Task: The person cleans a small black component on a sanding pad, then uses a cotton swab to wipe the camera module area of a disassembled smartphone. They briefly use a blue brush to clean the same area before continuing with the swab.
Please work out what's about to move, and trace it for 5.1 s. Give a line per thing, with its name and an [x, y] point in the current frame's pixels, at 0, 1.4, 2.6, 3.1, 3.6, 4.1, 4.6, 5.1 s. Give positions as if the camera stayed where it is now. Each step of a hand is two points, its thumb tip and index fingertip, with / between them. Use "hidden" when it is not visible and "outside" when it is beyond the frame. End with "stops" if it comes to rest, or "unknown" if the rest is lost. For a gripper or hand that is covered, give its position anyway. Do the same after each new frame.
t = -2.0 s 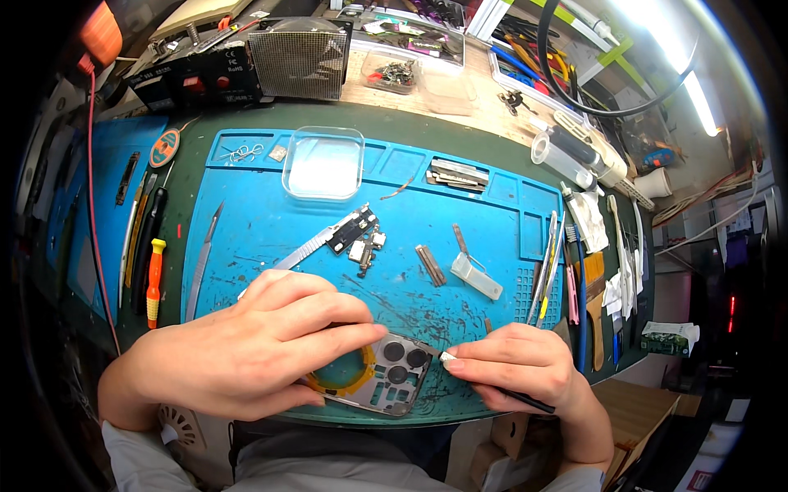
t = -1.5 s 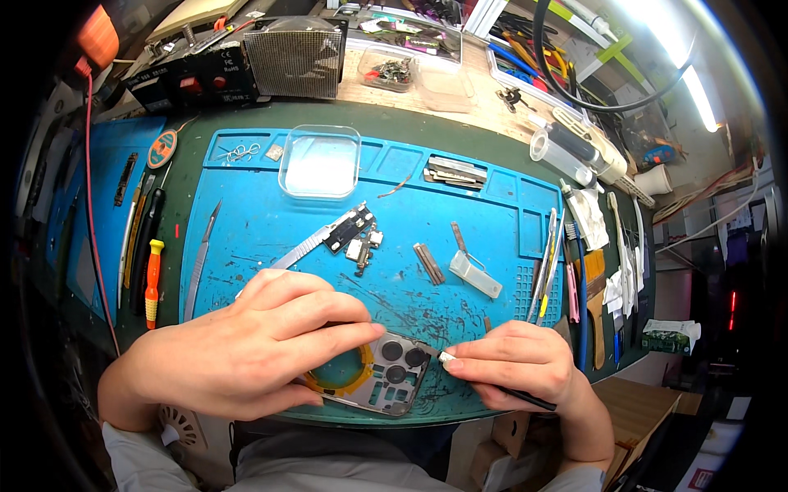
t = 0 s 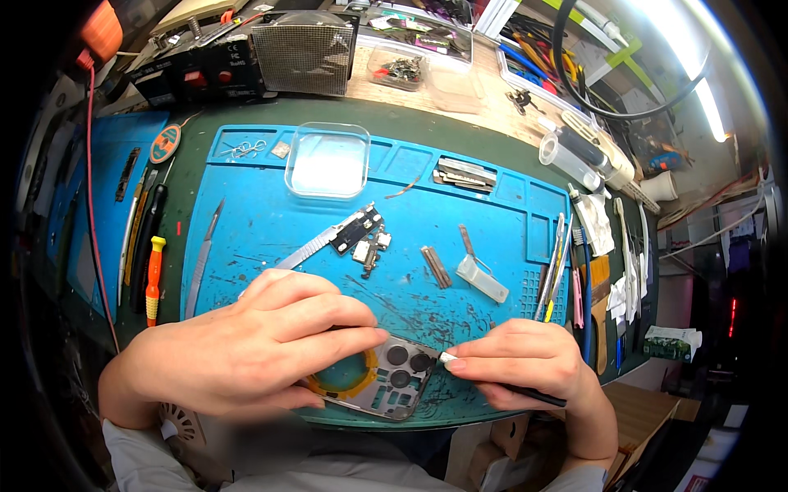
disassembled smartphone with yellow ring: [346, 370] [344, 372] [344, 371] [343, 370] [337, 366] [379, 391] [380, 380] [380, 380]
black-handled precision knife: [500, 383] [493, 380] [492, 385] [487, 381] [547, 380] [551, 351] stops
blue toothbrush: [586, 299] [586, 299] [586, 299] [586, 299] [586, 299] [579, 284] [606, 316] [617, 343]
left hand: [319, 412]/[379, 341] [314, 409]/[355, 359] [319, 412]/[354, 361] [318, 410]/[353, 359] [307, 400]/[346, 361] [357, 412]/[386, 367] [71, 281]/[46, 250] unknown
right hand: [474, 375]/[451, 363] [469, 373]/[446, 362] [468, 381]/[448, 363] [467, 374]/[438, 361] [518, 377]/[516, 360] [580, 320]/[588, 303] [606, 332]/[613, 311] [608, 350]/[620, 327]

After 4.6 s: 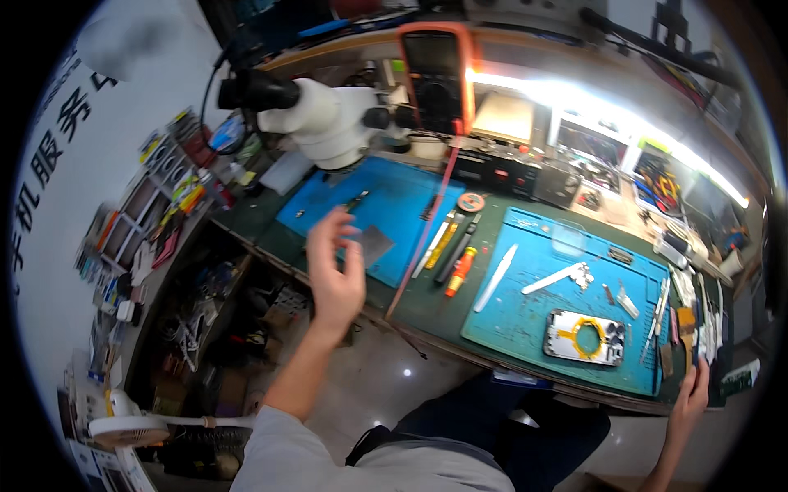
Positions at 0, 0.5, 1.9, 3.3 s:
blue toothbrush: [693, 363] [700, 385] [429, 405] [437, 409]
spray can with red straw: [219, 192] [219, 192] [319, 383] [221, 188]
left hand: [351, 244]/[342, 210] [230, 183]/[196, 171] [331, 391]/[334, 388] [231, 182]/[206, 177]
right hand: [693, 373]/[698, 360] [694, 390]/[703, 374] [438, 409]/[424, 394] [448, 435]/[444, 409]

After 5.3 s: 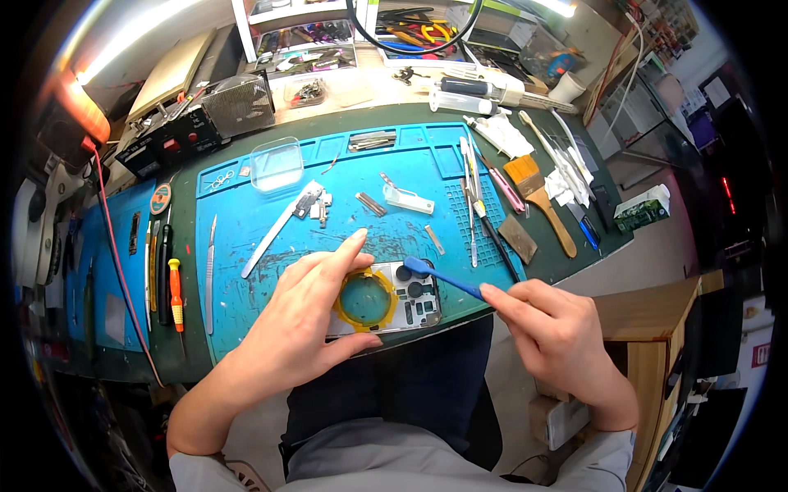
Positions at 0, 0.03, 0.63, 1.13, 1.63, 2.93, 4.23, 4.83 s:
blue toothbrush: [468, 289] [474, 296] [505, 297] [507, 282] [478, 293] [472, 292] [473, 297] [518, 260]
right hand: [531, 321]/[507, 294] [532, 326]/[507, 299] [544, 328]/[520, 303] [543, 319]/[522, 294] [519, 312]/[500, 288] [539, 314]/[504, 295] [534, 316]/[506, 295] [550, 292]/[542, 269]

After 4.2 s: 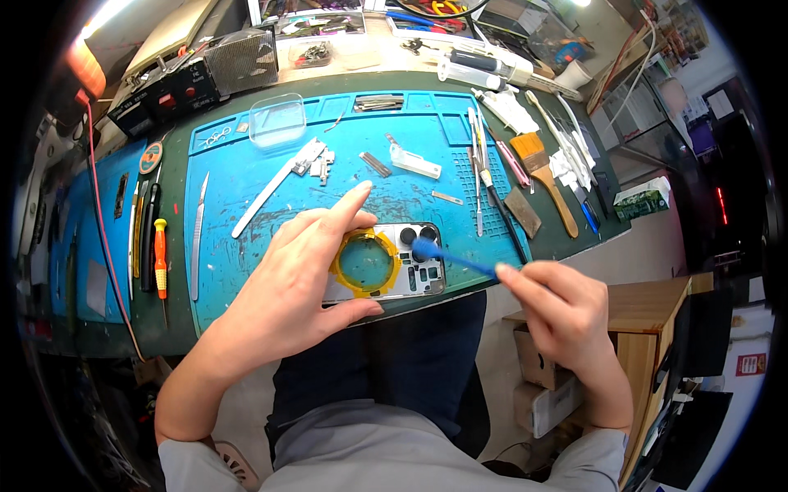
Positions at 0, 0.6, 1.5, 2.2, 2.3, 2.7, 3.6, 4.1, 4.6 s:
blue toothbrush: [475, 267] [523, 231] [519, 234] [490, 246] [474, 250] [507, 223] [469, 246] [510, 221] [491, 266]
left hand: [361, 309]/[366, 185] [353, 306]/[406, 247] [342, 307]/[407, 258] [347, 307]/[407, 253] [354, 306]/[400, 235] [357, 304]/[382, 202] [359, 307]/[382, 199] [353, 302]/[383, 192] [349, 299]/[377, 189]
right hand: [536, 290]/[510, 266] [552, 267]/[548, 242] [545, 272]/[544, 247] [523, 281]/[516, 252] [513, 286]/[499, 257] [534, 279]/[523, 246] [522, 276]/[500, 250] [538, 260]/[532, 232] [528, 310]/[515, 281]

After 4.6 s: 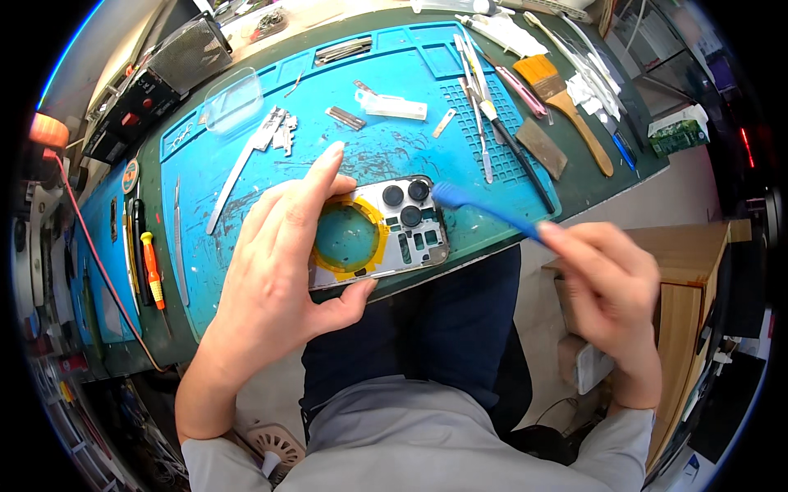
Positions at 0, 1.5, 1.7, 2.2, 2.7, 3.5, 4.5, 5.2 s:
blue toothbrush: [510, 219] [407, 312] [349, 320] [337, 276] [334, 200] [427, 202] [496, 209] [506, 256]
left hand: [346, 278]/[343, 147] [316, 340]/[255, 179] [317, 347]/[240, 178] [295, 327]/[264, 295] [304, 315]/[287, 288] [291, 297]/[282, 270] [342, 280]/[315, 182] [338, 280]/[310, 180]
right hand: [561, 271]/[541, 238] [462, 344]/[428, 319] [424, 345]/[379, 324] [421, 292]/[359, 268] [420, 236]/[360, 206] [515, 228]/[468, 196] [551, 240]/[531, 206] [565, 272]/[549, 244]

